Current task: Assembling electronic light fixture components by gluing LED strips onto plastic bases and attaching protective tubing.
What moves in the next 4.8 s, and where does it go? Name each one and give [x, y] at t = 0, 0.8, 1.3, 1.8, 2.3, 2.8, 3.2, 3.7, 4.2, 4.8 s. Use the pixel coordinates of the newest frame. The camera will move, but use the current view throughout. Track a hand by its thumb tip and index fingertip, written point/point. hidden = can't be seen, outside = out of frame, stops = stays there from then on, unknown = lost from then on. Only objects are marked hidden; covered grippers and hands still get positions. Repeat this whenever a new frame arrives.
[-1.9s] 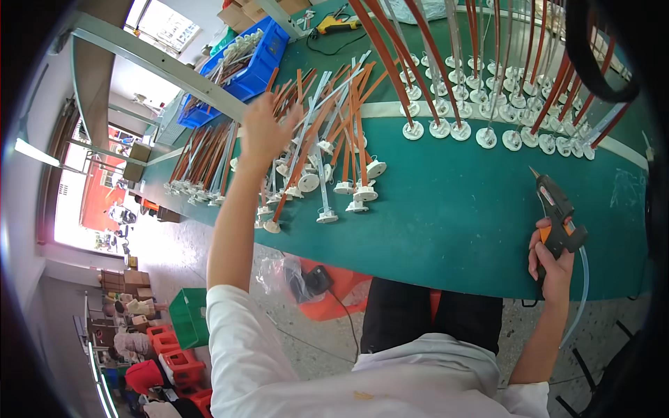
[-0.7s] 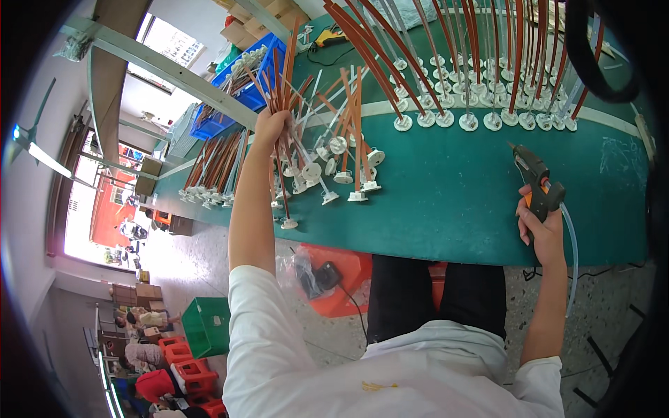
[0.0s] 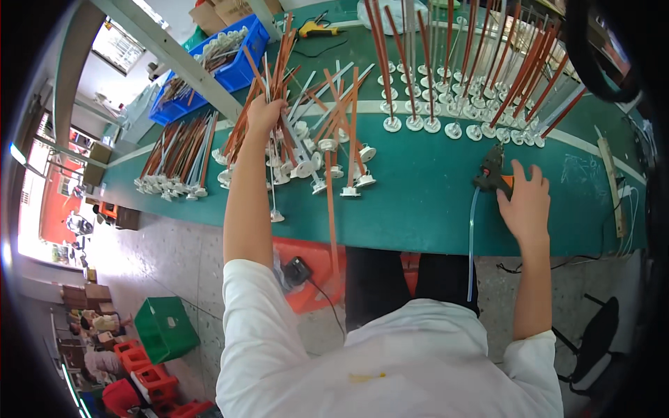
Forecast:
large bundle of LED strips with white bases: [274, 120] [271, 126] [264, 126] [230, 135] [234, 137] [237, 141] [238, 141] [240, 142] stops
LED strip with round white base: hidden [345, 116] [355, 146] [355, 146] [355, 146] hidden hidden hidden hidden hidden
small bunch of LED strips with white bases: [348, 127] [348, 127] [348, 127] [347, 131] [350, 141] [354, 139] [357, 145] [374, 147] [387, 138] [376, 145]
left hand: [281, 103]/[280, 103] [280, 100]/[279, 103] [272, 105]/[270, 106] [222, 95]/[221, 105] [228, 104]/[227, 111] [233, 109]/[231, 115] [235, 107]/[234, 112] [233, 110]/[235, 112] [237, 110]/[237, 109] [228, 107]/[229, 108]
right hand: [506, 193]/[510, 168] [335, 94]/[330, 112] [330, 157]/[360, 126] [344, 149]/[356, 137] [351, 153]/[355, 147] [352, 147]/[358, 144] [357, 148]/[360, 149] [362, 150]/[372, 155] [364, 120]/[370, 136] [342, 131]/[348, 132]

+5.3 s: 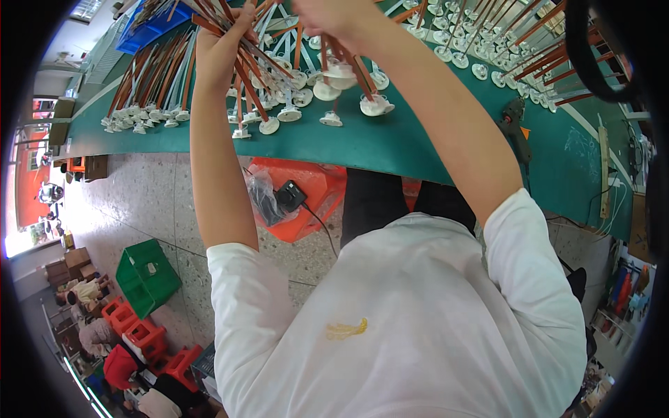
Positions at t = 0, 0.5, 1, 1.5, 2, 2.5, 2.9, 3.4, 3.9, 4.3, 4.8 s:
large bundle of LED strips with white bases: [243, 47] [250, 43] [269, 46] [305, 30] [317, 14] [319, 10] [316, 4] [313, 9] [308, 9] [303, 13] [301, 24]
left hand: [245, 15]/[251, 20] [259, 45]/[252, 17] [286, 56]/[287, 26] [266, 97]/[238, 72] [260, 104]/[248, 94] [290, 101]/[268, 99] [292, 91]/[272, 99] [267, 105]/[260, 96] [267, 104]/[261, 101] [289, 53]/[278, 32] [249, 20]/[262, 33]
right hand: outside [207, 48]/[243, 1] [238, 16]/outside outside outside outside outside outside outside [271, 7]/outside [275, 14]/[278, 14]

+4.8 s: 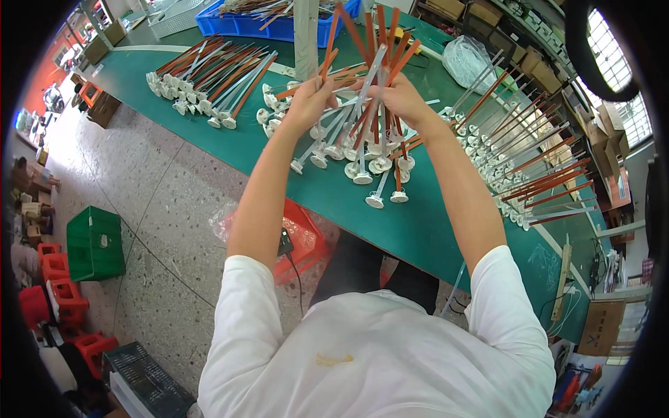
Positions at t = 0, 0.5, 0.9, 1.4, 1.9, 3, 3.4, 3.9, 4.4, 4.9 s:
large bundle of LED strips with white bases: [374, 107] [377, 102] [380, 102] [375, 107] [335, 92] [324, 66] [340, 83] [315, 73] [313, 90] [318, 89]
pair of LED strips with white bases: [319, 92] [306, 64] [274, 49] [283, 82] [309, 122] hidden hidden hidden hidden hidden
left hand: [336, 79]/[338, 95] [312, 34]/[317, 54] [264, 12]/[283, 33] [310, 95]/[310, 79] [337, 122]/[341, 108] [349, 66]/[367, 25] [274, 58]/[263, 27] [234, 129]/[226, 125] [230, 130]/[225, 128] [235, 126]/[229, 129]
right hand: [361, 88]/[362, 88] [365, 85]/[369, 88] [370, 88]/[372, 73] [358, 150]/[384, 63] [330, 103]/[338, 92] [323, 31]/[329, 29] [383, 2]/[366, 19] [372, 17]/[364, 23] [341, 52]/[337, 58] [358, 48]/[360, 55]

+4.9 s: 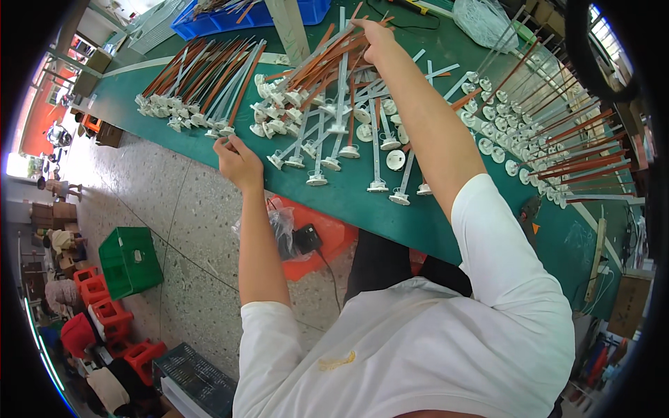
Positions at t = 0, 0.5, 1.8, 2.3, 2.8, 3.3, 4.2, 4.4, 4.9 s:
LED strip with round white base: hidden hidden [412, 90] [417, 147] [405, 195] [406, 246] [469, 278] [465, 278] [447, 280]
left hand: [233, 135]/[228, 138] [232, 136]/[229, 141] [238, 133]/[236, 142] [247, 143]/[242, 149] [410, 238]/[418, 242] [439, 281]/[445, 273] [471, 283]/[474, 267] [469, 280]/[473, 265] [466, 280]/[470, 267]
right hand: [352, 19]/[358, 26] [365, 121]/[372, 109] [404, 105]/[414, 100] [388, 193]/[399, 185] [413, 280]/[422, 270] [455, 312]/[454, 268] [498, 293]/[492, 270] [486, 298]/[493, 264] [462, 294]/[485, 281]

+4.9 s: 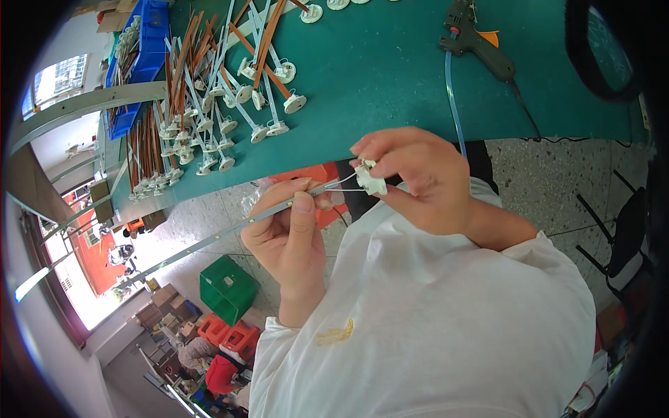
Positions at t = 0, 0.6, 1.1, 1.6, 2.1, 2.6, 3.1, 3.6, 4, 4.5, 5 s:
LED strip with round white base: [251, 220] [254, 215] [247, 228] [247, 226] [249, 220] [250, 217] [250, 225] [223, 212] [128, 148] hidden hidden
left hand: [298, 201]/[297, 181] [307, 195]/[307, 175] [313, 196]/[313, 179] [308, 202]/[309, 186] [322, 192]/[322, 179] [327, 193]/[325, 177] [333, 201]/[333, 189] [318, 187]/[316, 176] [150, 152]/[151, 151] [171, 104]/[168, 104] [265, 49]/[257, 56]
right hand: [376, 198]/[372, 174] [370, 204]/[372, 159] [368, 208]/[361, 149] [369, 205]/[361, 151] [370, 203]/[366, 150] [373, 207]/[369, 156] [371, 217]/[368, 166] [352, 207]/[347, 154] [358, 112]/[355, 91] [365, 106]/[364, 91] [362, 106]/[362, 93]

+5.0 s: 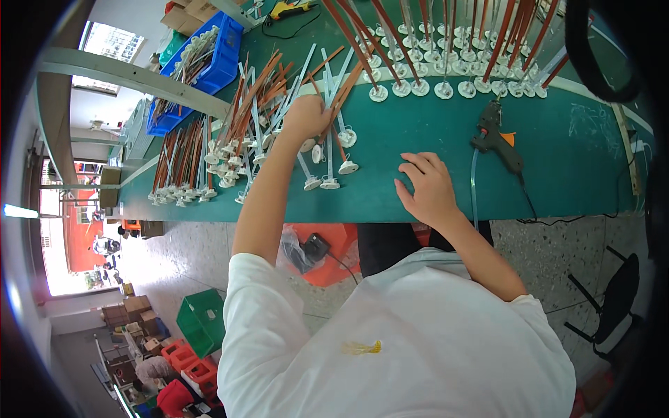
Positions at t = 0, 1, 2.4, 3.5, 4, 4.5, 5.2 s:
LED strip with round white base: [326, 104] [264, 167] [293, 239] [279, 241] [275, 252] [273, 243] [275, 234]
left hand: [330, 110]/[320, 113] [309, 197]/[314, 186] [352, 239]/[320, 219] [358, 228]/[337, 215] [359, 233]/[339, 223] [373, 239]/[358, 232] [353, 221]/[336, 212]
right hand: [403, 181]/[406, 171] [365, 226]/[367, 189] [406, 231]/[379, 217] [390, 225]/[366, 215] [388, 244]/[373, 214] [394, 249]/[379, 222] [386, 222]/[373, 197]

